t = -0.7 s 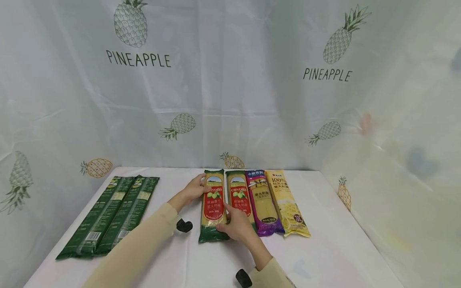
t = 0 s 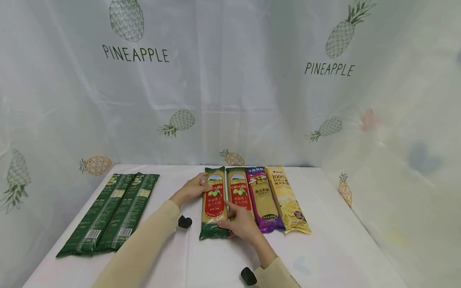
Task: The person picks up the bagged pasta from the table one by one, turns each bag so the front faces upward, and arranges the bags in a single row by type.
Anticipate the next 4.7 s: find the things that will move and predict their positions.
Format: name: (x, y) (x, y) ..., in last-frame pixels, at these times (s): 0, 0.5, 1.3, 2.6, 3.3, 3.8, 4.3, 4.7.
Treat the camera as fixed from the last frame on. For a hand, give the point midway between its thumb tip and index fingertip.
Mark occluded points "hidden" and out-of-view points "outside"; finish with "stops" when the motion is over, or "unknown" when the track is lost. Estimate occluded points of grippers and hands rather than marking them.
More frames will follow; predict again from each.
left hand: (210, 181) (210, 181) (210, 181) (210, 182) (207, 184) (198, 189) (160, 178) (139, 180)
right hand: (220, 215) (223, 220) (223, 220) (224, 222) (223, 225) (220, 226) (190, 231) (158, 230)

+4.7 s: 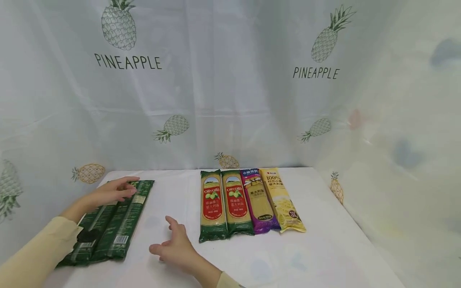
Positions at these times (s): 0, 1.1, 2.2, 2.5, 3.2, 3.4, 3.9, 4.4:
green Olivoila spaghetti bag with red label: (126, 219) (127, 217) (161, 213) (181, 205) (216, 203) (217, 205) stops
left hand: (134, 186) (131, 193) (157, 189) (174, 177) (208, 171) (210, 172) (214, 174) (222, 175)
right hand: (154, 236) (121, 236) (165, 226) (186, 220) (225, 218) stops

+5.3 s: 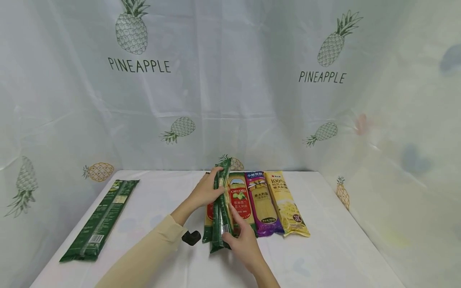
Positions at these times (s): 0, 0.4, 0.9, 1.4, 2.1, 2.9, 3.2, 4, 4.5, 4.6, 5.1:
left hand: (225, 178) (221, 176) (220, 177) (222, 177) (226, 177) (221, 180) (219, 178) (219, 178) (219, 177) (217, 176) (212, 177)

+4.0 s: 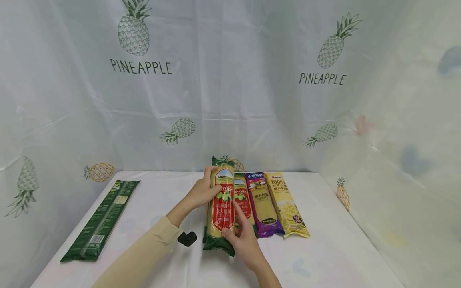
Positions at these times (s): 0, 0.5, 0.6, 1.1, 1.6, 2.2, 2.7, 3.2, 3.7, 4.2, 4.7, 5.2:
green Olivoila spaghetti bag with red label: (222, 206) (224, 206) (224, 206) (220, 206) (211, 203) (197, 200) (190, 202) (189, 203) (190, 207) stops
left hand: (220, 178) (219, 177) (218, 177) (213, 178) (203, 176) (191, 175) (184, 180) (184, 183) (185, 187) stops
right hand: (228, 215) (227, 215) (227, 215) (226, 215) (220, 219) (205, 214) (196, 214) (194, 215) (195, 218) (195, 219) (195, 220) (197, 223)

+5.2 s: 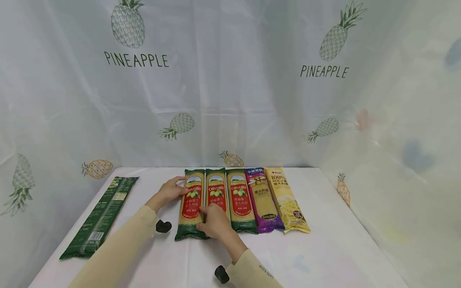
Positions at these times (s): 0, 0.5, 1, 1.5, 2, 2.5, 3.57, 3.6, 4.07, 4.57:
left hand: (186, 186) (186, 186) (186, 185) (184, 186) (181, 188) (158, 186) (105, 190) (105, 191) (108, 191) (114, 189)
right hand: (196, 220) (196, 220) (197, 219) (197, 220) (196, 224) (181, 229) (118, 232) stops

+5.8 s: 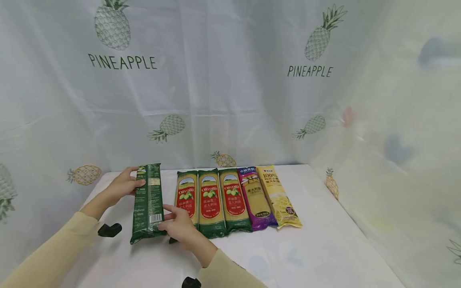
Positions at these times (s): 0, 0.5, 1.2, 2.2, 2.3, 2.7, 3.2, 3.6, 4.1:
green Olivoila spaghetti bag with red label: (148, 202) (183, 201) (207, 202) (209, 201) (209, 201) (207, 202) (205, 203) (207, 201) (208, 200)
left hand: (139, 175) (173, 166) (199, 167) (208, 167) (208, 167) (209, 168) (206, 169) stops
right hand: (156, 218) (195, 213) (213, 212) (211, 211) (211, 212) (208, 213) (206, 214) (206, 211) (211, 207)

